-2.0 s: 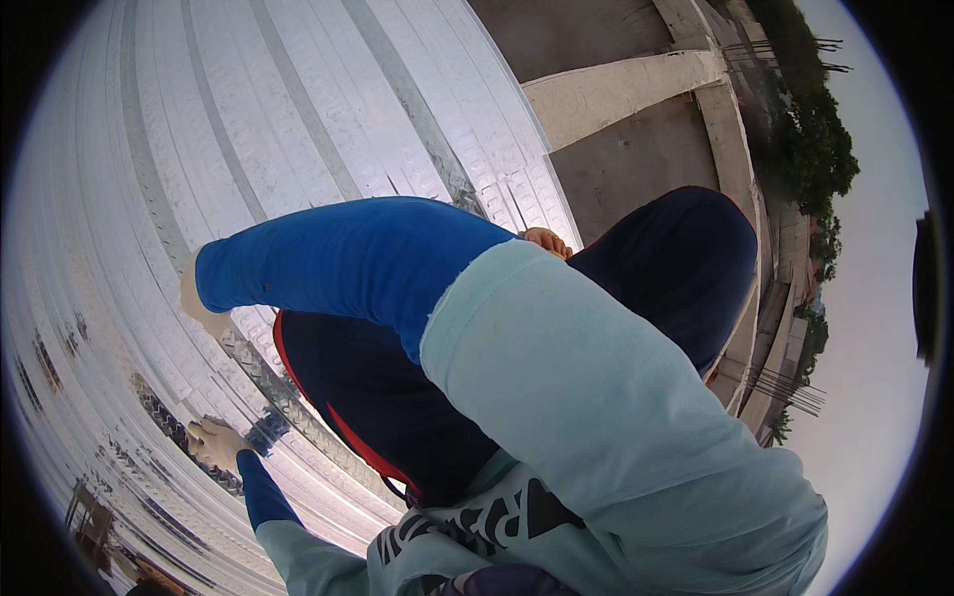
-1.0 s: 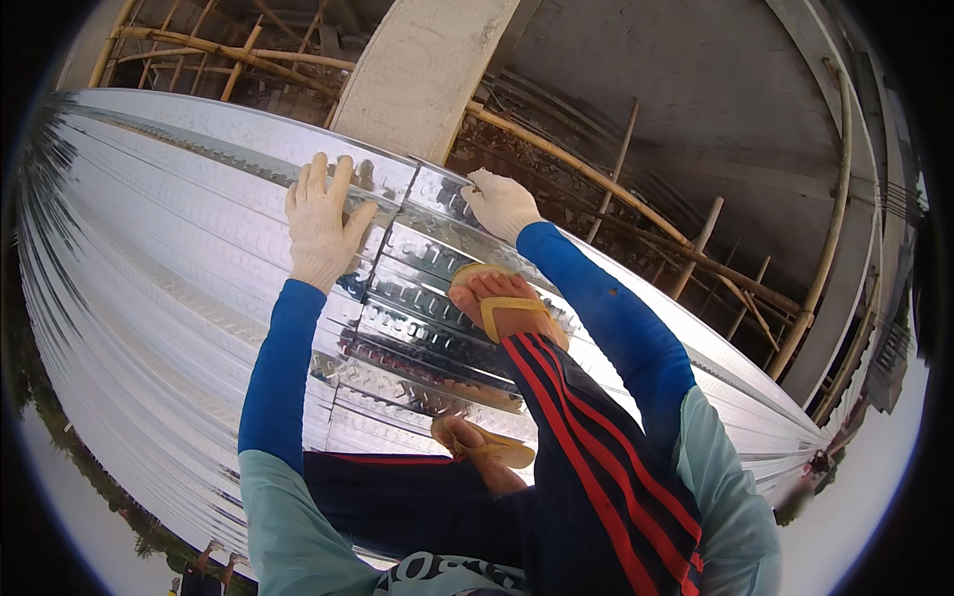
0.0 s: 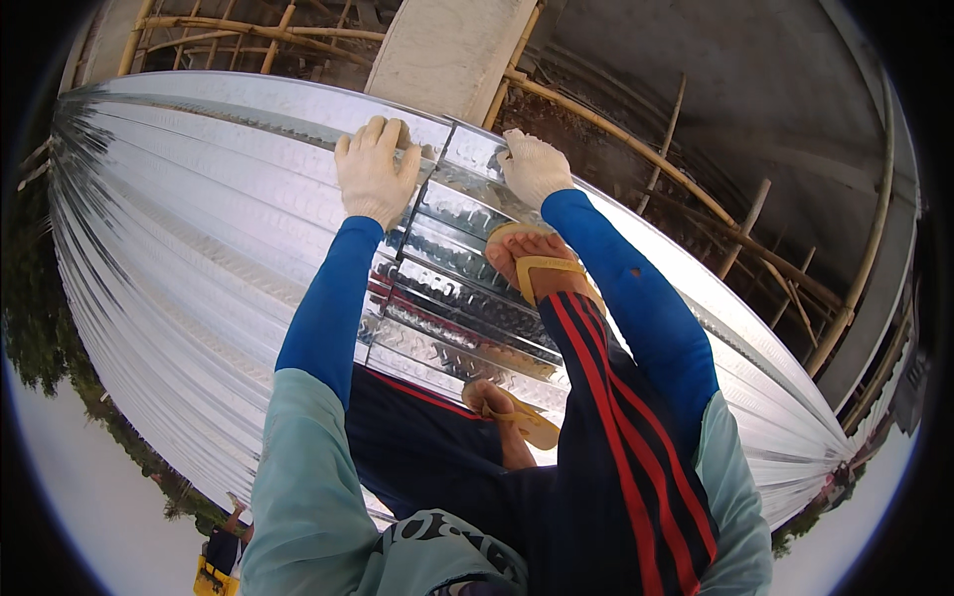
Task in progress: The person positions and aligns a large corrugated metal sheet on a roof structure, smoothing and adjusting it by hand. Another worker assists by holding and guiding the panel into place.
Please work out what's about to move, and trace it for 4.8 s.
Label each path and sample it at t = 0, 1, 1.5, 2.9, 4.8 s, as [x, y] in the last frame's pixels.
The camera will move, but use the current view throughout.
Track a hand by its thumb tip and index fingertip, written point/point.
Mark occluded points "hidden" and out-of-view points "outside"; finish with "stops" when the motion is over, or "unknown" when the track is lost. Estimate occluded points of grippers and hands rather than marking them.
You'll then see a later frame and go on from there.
corrugated metal sheet: [253, 179] [258, 176] [251, 169] [217, 172] [209, 175]
left hand: [415, 148]/[401, 128] [421, 139]/[406, 139] [424, 145]/[407, 142] [427, 146]/[410, 138] [434, 153]/[415, 139]
right hand: [504, 154]/[511, 147] [507, 156]/[525, 148] [493, 170]/[525, 150] [501, 170]/[525, 141] [518, 121]/[481, 141]

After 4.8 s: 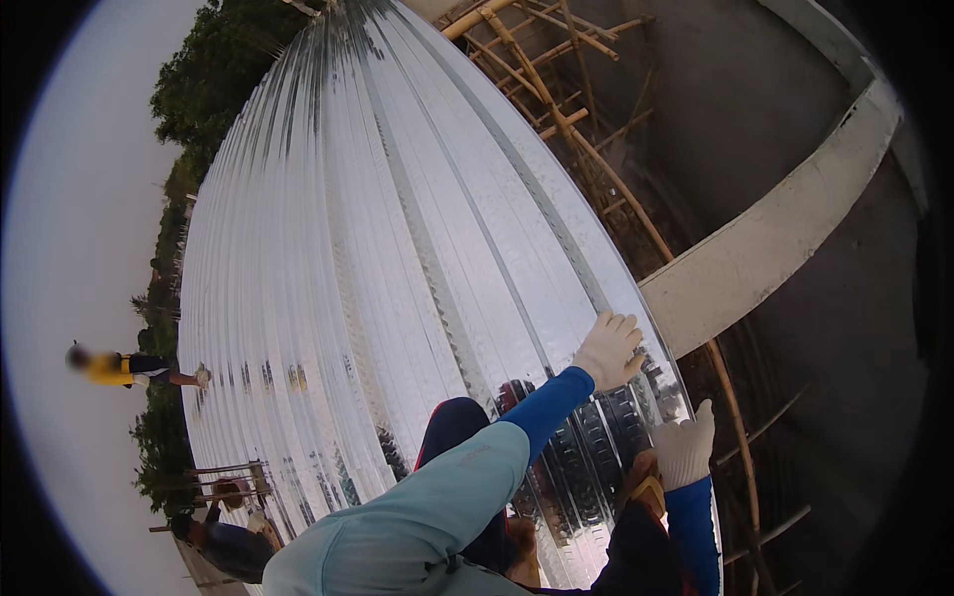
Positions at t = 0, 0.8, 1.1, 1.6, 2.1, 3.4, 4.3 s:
corrugated metal sheet: [484, 216] [493, 223] [478, 212] [510, 248] [520, 245] [469, 197] [482, 215]
left hand: [641, 360]/[636, 339] [642, 355]/[636, 341] [638, 350]/[632, 336] [615, 340]/[602, 310] [609, 333]/[598, 304] [615, 341]/[605, 308] [623, 343]/[610, 312]
right hand: [704, 385]/[672, 377] [657, 382]/[668, 372] [635, 419]/[653, 403] [643, 402]/[663, 378] [649, 434]/[659, 433] [655, 434]/[655, 434] [659, 433]/[662, 439]

